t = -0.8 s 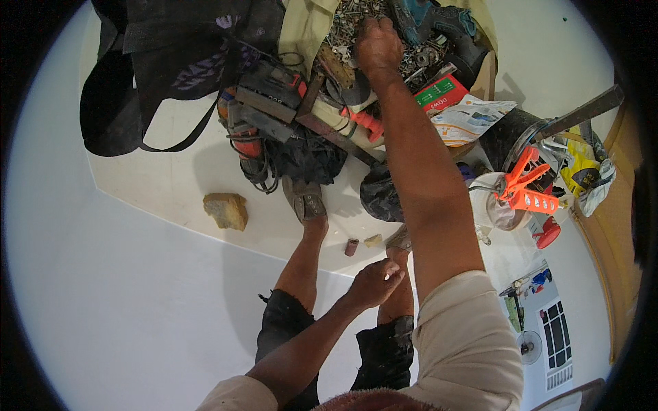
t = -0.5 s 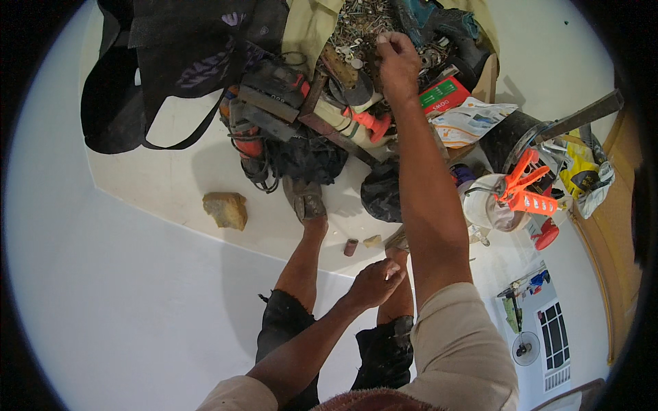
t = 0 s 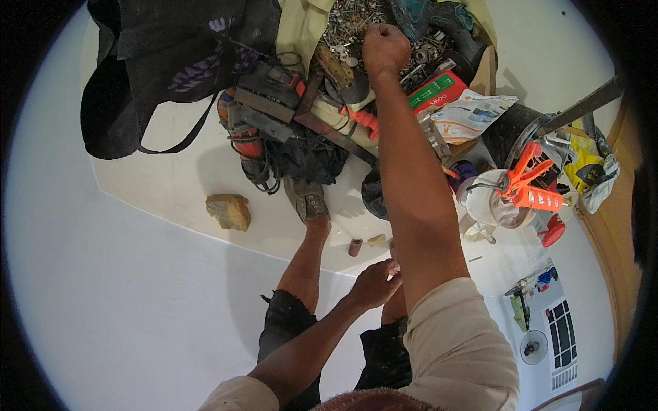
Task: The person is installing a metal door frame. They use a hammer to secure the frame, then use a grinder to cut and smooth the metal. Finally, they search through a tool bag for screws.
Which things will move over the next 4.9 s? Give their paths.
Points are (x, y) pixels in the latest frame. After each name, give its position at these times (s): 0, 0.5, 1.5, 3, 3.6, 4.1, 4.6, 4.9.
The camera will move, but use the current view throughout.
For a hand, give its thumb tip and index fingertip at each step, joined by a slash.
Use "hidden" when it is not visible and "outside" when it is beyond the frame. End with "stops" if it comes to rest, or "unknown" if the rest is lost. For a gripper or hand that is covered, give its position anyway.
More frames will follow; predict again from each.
small metal screws: hidden hidden hidden (377, 61) (371, 74) (360, 66) hidden hidden
right hand: (372, 30)/(372, 35) (357, 30)/(366, 33) (359, 27)/(366, 32) (386, 64)/(376, 51) (382, 71)/(378, 51) (366, 74)/(358, 70) (366, 36)/(374, 41) (368, 35)/(366, 35)

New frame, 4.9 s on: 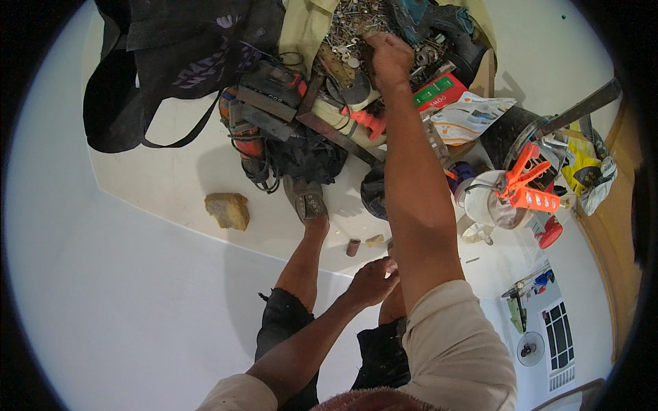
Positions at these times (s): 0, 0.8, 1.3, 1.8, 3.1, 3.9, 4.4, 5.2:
small metal screws: hidden (370, 59) hidden hidden (394, 46) (414, 312) (403, 312) hidden
left hand: (400, 273)/(395, 266) (399, 275)/(395, 266) (399, 273)/(394, 267) (400, 273)/(394, 267) (400, 264)/(395, 260) (411, 294)/(420, 301) (397, 292)/(402, 304) (362, 307)/(369, 311)
right hand: (370, 37)/(368, 37) (390, 58)/(380, 57) (370, 42)/(374, 47) (369, 37)/(372, 35) (398, 40)/(400, 47) (419, 324)/(421, 316) (396, 344)/(406, 324) (370, 173)/(379, 166)

